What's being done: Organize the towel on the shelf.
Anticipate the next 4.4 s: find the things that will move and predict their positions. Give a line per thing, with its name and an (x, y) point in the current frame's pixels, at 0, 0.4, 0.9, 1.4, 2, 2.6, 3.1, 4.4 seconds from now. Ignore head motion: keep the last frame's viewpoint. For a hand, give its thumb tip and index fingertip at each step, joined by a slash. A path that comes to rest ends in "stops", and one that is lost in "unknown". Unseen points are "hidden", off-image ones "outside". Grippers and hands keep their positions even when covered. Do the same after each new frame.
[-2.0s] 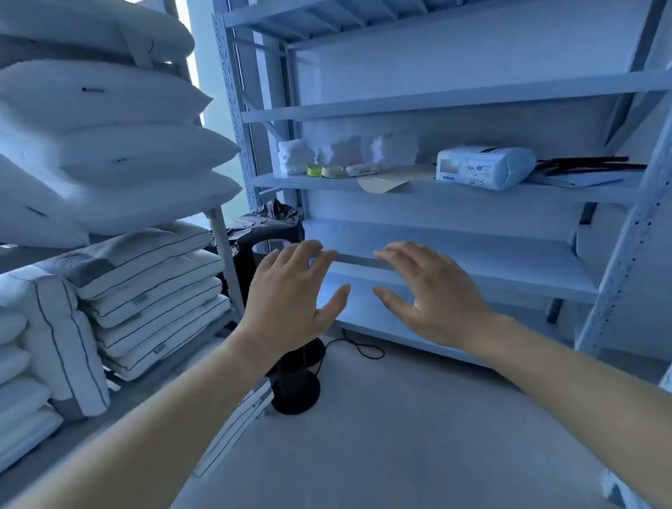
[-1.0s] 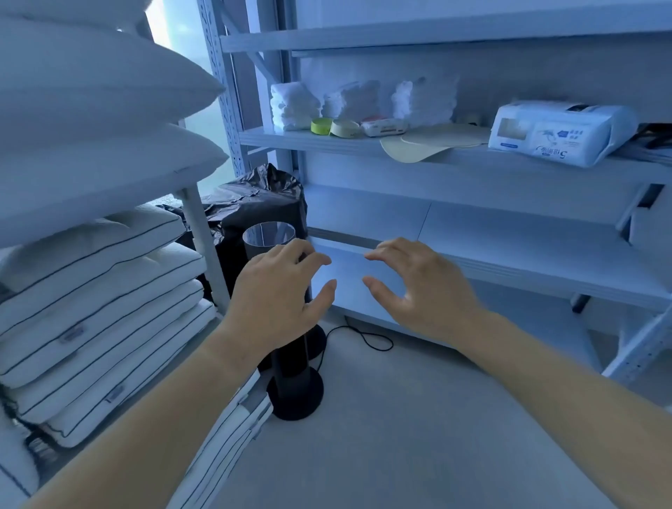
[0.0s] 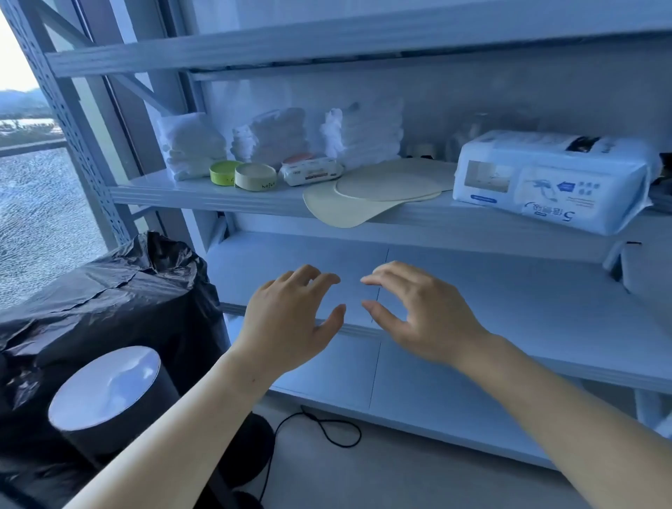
left hand: (345, 305)/(335, 283) (295, 217)/(291, 206) (262, 199)/(258, 190) (248, 172)/(244, 169) (224, 159)/(221, 156) (196, 151)/(197, 144) (192, 152)/(193, 135) (171, 163)/(171, 141)
right hand: (365, 301)/(362, 283) (310, 216)/(310, 211) (276, 191)/(274, 186) (260, 170)/(256, 162) (231, 156)/(228, 149) (210, 145)/(208, 136) (204, 142)/(202, 132) (200, 153)/(185, 137)

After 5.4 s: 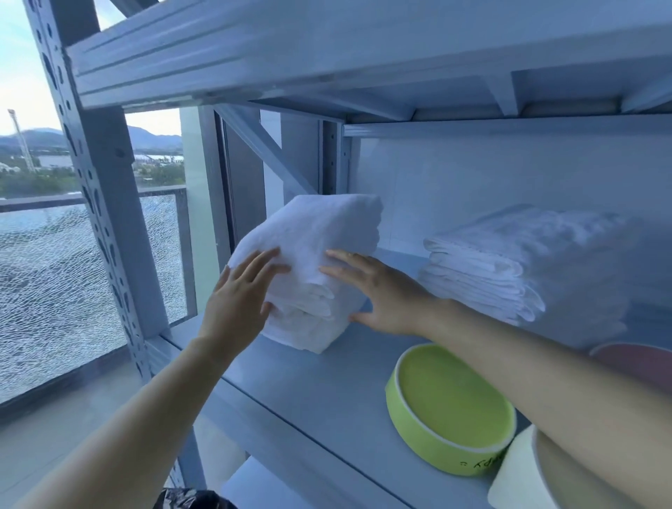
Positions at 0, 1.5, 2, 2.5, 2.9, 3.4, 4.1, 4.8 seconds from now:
stack of white hemmed towels: (527, 273) (527, 273) (527, 273) (518, 290) (516, 292) (511, 289) (519, 286) (501, 274)
left hand: (268, 307)/(284, 270) (299, 325)/(294, 259) (373, 296)/(368, 241) (427, 306)/(445, 245) (453, 315)/(485, 241) (473, 313)/(504, 252) (504, 319)/(517, 245) outside
right hand: (349, 315)/(320, 263) (367, 309)/(348, 256) (447, 292)/(443, 241) (477, 336)/(483, 251) (499, 335)/(487, 252) (544, 338)/(524, 256) (554, 336)/(550, 253) outside

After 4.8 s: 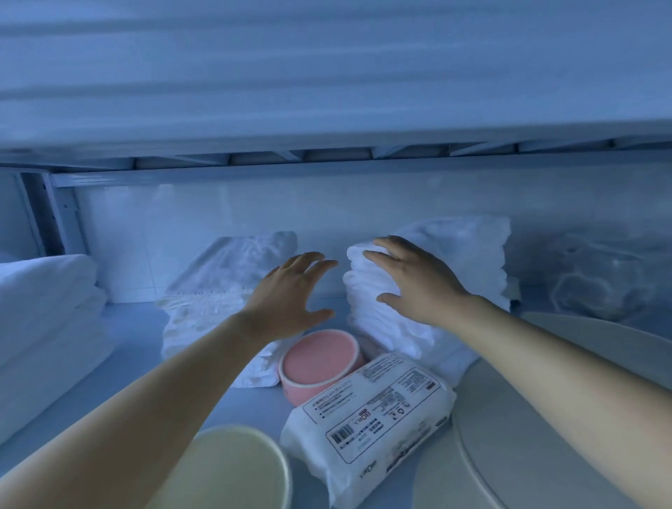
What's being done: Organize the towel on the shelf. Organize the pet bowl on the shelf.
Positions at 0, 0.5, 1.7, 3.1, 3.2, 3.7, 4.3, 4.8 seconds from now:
tall stack of white folded towels: (430, 292) (423, 296) (408, 291) (395, 288) (396, 287) (404, 278) stops
left hand: (335, 307)/(338, 256) (374, 308)/(388, 243) (418, 297)/(418, 253) (441, 308)/(426, 247) (444, 310)/(427, 249) (394, 329)/(388, 306) (218, 398)/(219, 372) (109, 466)/(120, 424)
right hand: (375, 294)/(364, 248) (420, 329)/(408, 260) (464, 313)/(449, 268) (469, 315)/(463, 255) (468, 314)/(463, 255) (425, 330)/(411, 304) (255, 383)/(245, 358) (156, 416)/(150, 386)

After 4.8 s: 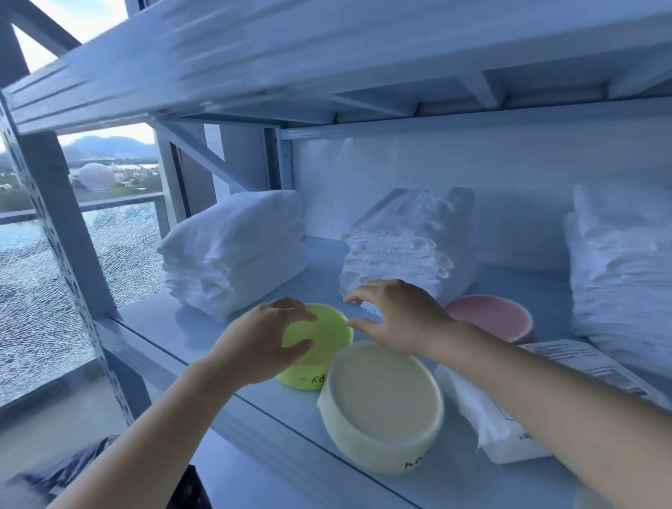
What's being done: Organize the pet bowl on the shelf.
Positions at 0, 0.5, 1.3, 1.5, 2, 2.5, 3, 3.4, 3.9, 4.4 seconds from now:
lime green pet bowl: (313, 344) (311, 330) (311, 316) (312, 315) (313, 312) (310, 305) (307, 294) (310, 297) (311, 294) (310, 305)
left hand: (312, 338)/(319, 314) (304, 326)/(316, 309) (319, 353)/(321, 313) (317, 352)/(318, 308) (312, 349)/(312, 302) (302, 331)/(305, 301) (300, 299)/(300, 273) (290, 293)/(304, 261) (281, 278)/(300, 252) (275, 294)/(287, 272)
right hand: (345, 315)/(341, 294) (332, 310)/(327, 293) (332, 335)/(326, 305) (333, 334)/(328, 305) (335, 325)/(329, 302) (335, 311)/(332, 285) (339, 300)/(335, 264) (342, 297)/(332, 263) (357, 309)/(334, 281) (344, 321)/(332, 306)

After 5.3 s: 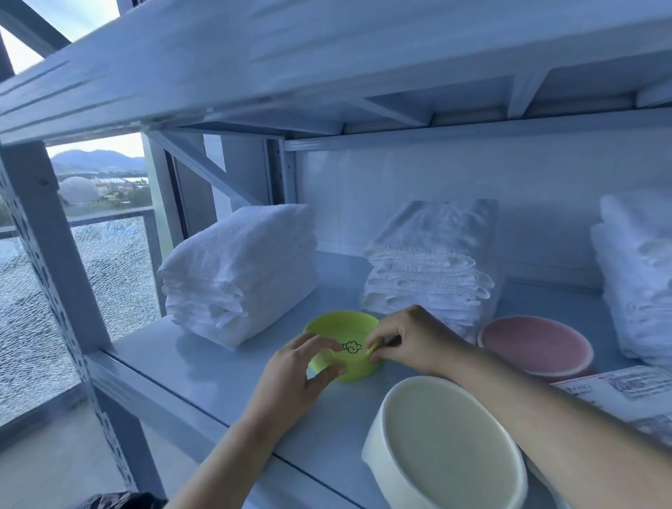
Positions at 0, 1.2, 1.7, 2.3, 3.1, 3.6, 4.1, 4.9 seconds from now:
lime green pet bowl: (344, 345) (329, 337) stops
cream pet bowl: (445, 447) (445, 447) (413, 415) (408, 407) (420, 404) (426, 401) (464, 385) (437, 393)
left hand: (348, 368)/(342, 344) (393, 386)/(396, 372) (372, 371)/(390, 372) (379, 378)/(395, 376) (423, 468)/(431, 409) (433, 461)/(437, 411) (482, 427)/(446, 360) (399, 371)/(404, 344)
right hand: (372, 357)/(359, 343) (423, 391)/(414, 372) (399, 371)/(402, 344) (405, 400)/(393, 358) (443, 409)/(424, 380) (465, 422)/(443, 385) (496, 392)/(473, 328) (473, 380)/(448, 329)

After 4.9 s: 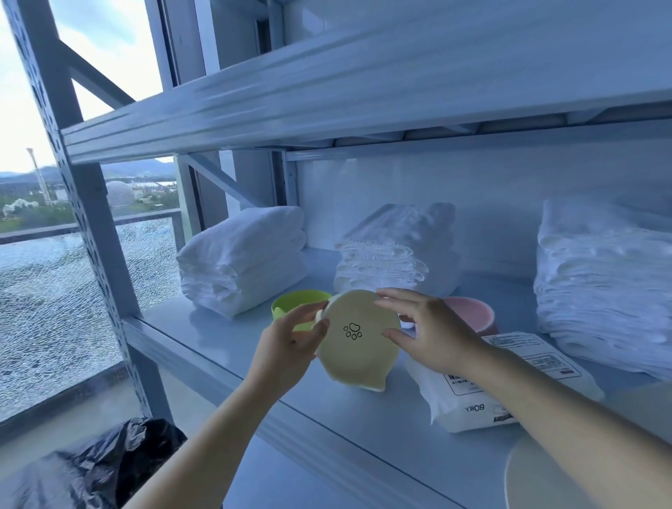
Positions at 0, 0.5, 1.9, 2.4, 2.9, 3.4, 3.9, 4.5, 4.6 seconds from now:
cream pet bowl: (357, 339) (366, 339) (360, 368) stops
pink pet bowl: (468, 316) (468, 316) (468, 316) (458, 319) (464, 318) (456, 319) (491, 316) stops
left hand: (327, 321)/(334, 304) (329, 329)/(336, 313) (361, 342)/(373, 342) (435, 327)/(445, 328) (452, 331)/(462, 332) (443, 313)/(456, 312) (474, 306)/(485, 302) (483, 331)/(489, 307) (484, 326)/(490, 305)
right hand: (382, 330)/(370, 296) (374, 341)/(365, 308) (401, 323)/(401, 312) (480, 336)/(477, 318) (498, 341)/(496, 336) (474, 328)/(472, 309) (503, 319)/(508, 314) (519, 323)/(507, 309) (519, 323)/(509, 304)

